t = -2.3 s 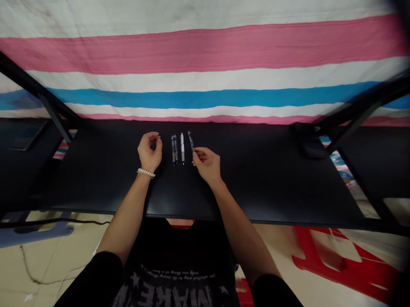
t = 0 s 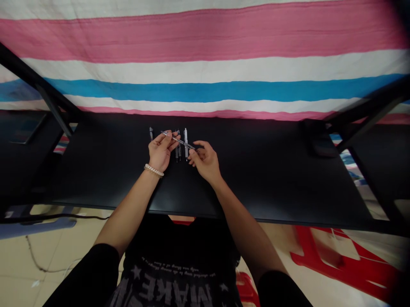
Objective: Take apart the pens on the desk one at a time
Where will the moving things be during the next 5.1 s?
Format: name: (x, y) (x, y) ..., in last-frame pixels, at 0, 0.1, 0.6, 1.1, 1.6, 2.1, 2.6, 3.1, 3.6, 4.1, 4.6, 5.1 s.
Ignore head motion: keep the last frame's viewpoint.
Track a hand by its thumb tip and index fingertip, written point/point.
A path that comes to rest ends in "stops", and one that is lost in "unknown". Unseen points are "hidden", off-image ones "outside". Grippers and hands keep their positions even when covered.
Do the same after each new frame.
gray and black pen: (152, 138) (152, 138) (152, 138) (152, 138) (152, 138) (152, 143) (142, 135) stops
gray and black pen: (182, 142) (181, 143) (176, 144) (178, 145) (136, 146) (143, 135) (139, 135) (137, 138) stops
white pen: (186, 143) (186, 143) (186, 143) (186, 143) (186, 143) (186, 143) (186, 143) (189, 138) (177, 142) (178, 142) (175, 141) (169, 138)
left hand: (172, 132)/(171, 133) (172, 133)/(172, 133) (169, 131)/(169, 129) (171, 130)/(171, 131) (116, 129)/(122, 136) (150, 130)/(133, 122) (144, 140)/(137, 129) (162, 130)/(157, 129) (169, 130)/(170, 134) (169, 130)/(170, 134) (165, 129)/(166, 133) (158, 128)/(160, 132)
right hand: (191, 147)/(190, 152) (192, 147)/(191, 153) (188, 151)/(190, 160) (187, 152)/(186, 163) (193, 148)/(189, 157) (189, 150)/(190, 159) (185, 159)/(184, 157) (194, 150)/(193, 146) (189, 149)/(187, 150) (188, 150)/(187, 148) (191, 150)/(188, 152) (193, 150)/(191, 154)

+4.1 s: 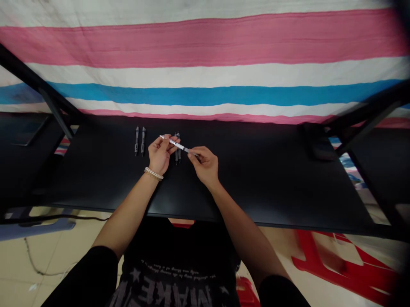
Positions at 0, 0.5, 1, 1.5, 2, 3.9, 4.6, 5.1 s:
white pen: (177, 145) (175, 144) (169, 142) (179, 146) (176, 147) (122, 139) (131, 137) (138, 136)
gray and black pen: (179, 152) (179, 152) (179, 152) (179, 152) (179, 152) (179, 152) (181, 147) (197, 145)
left hand: (169, 133)/(170, 137) (165, 132)/(166, 136) (158, 130)/(160, 135) (167, 133)/(168, 137) (168, 132)/(169, 137) (105, 127)/(121, 131) unknown
right hand: (188, 153)/(187, 151) (191, 153)/(187, 155) (193, 153)/(191, 157) (186, 155)/(189, 146) (188, 154)/(187, 159) (187, 156)/(188, 161) (180, 162)/(181, 160) (187, 157)/(186, 154)

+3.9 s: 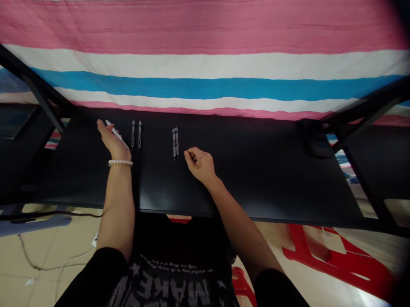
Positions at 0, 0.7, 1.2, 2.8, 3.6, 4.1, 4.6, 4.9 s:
white pen: (117, 133) (127, 131) (134, 130) (134, 135) stops
gray and black pen: (177, 142) (180, 142) (197, 140) (197, 137) (181, 140) (179, 139) (176, 138) (182, 140)
right hand: (186, 152)/(186, 156) (178, 158)/(179, 155) (185, 153)/(184, 150) (191, 151)/(189, 150) (188, 148)/(185, 146) (188, 146)/(187, 145) (190, 147)/(188, 149) (191, 146)/(189, 147)

